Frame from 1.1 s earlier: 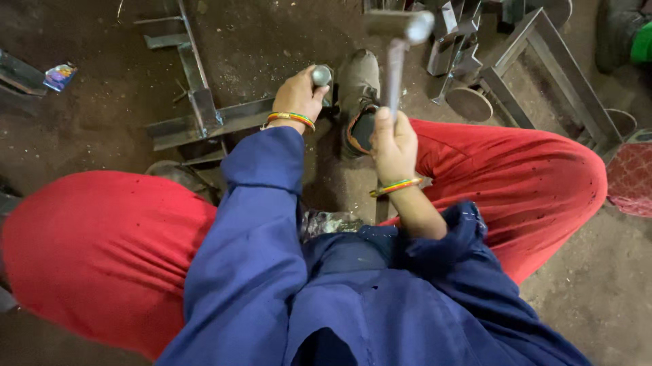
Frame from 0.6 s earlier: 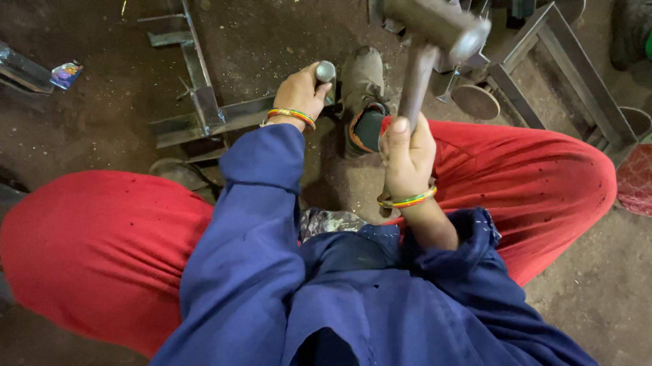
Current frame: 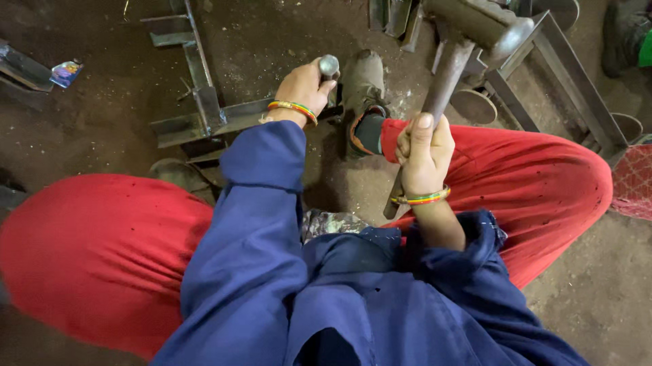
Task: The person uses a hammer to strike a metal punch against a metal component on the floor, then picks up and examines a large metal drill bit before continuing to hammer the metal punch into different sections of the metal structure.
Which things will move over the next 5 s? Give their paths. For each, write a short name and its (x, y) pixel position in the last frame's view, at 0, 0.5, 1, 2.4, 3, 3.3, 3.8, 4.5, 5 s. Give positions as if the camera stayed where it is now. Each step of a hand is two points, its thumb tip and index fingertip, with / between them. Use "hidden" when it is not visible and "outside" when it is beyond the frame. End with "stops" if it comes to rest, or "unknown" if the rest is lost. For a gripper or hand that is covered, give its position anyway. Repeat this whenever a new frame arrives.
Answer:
steel hammer with metal handle: (443, 85) (432, 83) (426, 82) (346, 109) (498, 84) (447, 81) (424, 96) (380, 92) (373, 112)
steel punch (chisel): (327, 70) (333, 70) (330, 78) (311, 81) (312, 85) (313, 89) (313, 85) (311, 80) (317, 77)
left hand: (332, 83)/(327, 70) (337, 80)/(333, 63) (335, 84)/(333, 69) (318, 84)/(313, 66) (319, 88)/(317, 78) (319, 96)/(319, 85) (319, 90)/(317, 79) (319, 87)/(317, 75) (320, 88)/(317, 72)
right hand: (425, 117)/(414, 125) (417, 120)/(405, 130) (411, 120)/(400, 133) (351, 138)/(361, 143) (463, 116)/(442, 124) (430, 120)/(415, 131) (409, 133)/(399, 141) (370, 125)/(370, 134) (359, 134)/(363, 137)

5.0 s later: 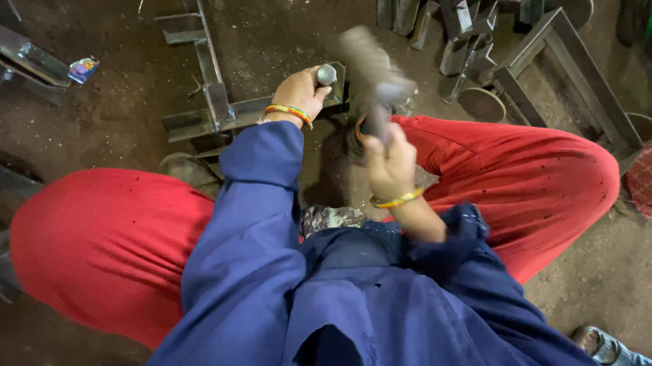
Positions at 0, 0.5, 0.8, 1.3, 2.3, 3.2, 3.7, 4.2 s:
steel hammer with metal handle: (379, 112) (420, 88) (431, 92) (395, 74) (598, 169) (606, 135) (616, 97) (605, 98)
steel punch (chisel): (324, 79) (316, 78) (319, 87) (303, 77) (275, 117) (284, 120) (297, 109) (290, 115)
left hand: (327, 90)/(324, 75) (323, 90)/(321, 81) (325, 94)/(323, 82) (312, 84)/(311, 77) (263, 113)/(257, 116) (287, 123)/(284, 118) (301, 117)/(299, 110) (294, 120)/(292, 113)
right hand: (365, 133)/(370, 137) (402, 121)/(393, 130) (413, 125)/(401, 133) (387, 114)/(383, 127) (635, 155)/(608, 173) (640, 127)/(598, 156) (641, 109)/(591, 146) (634, 107)/(584, 144)

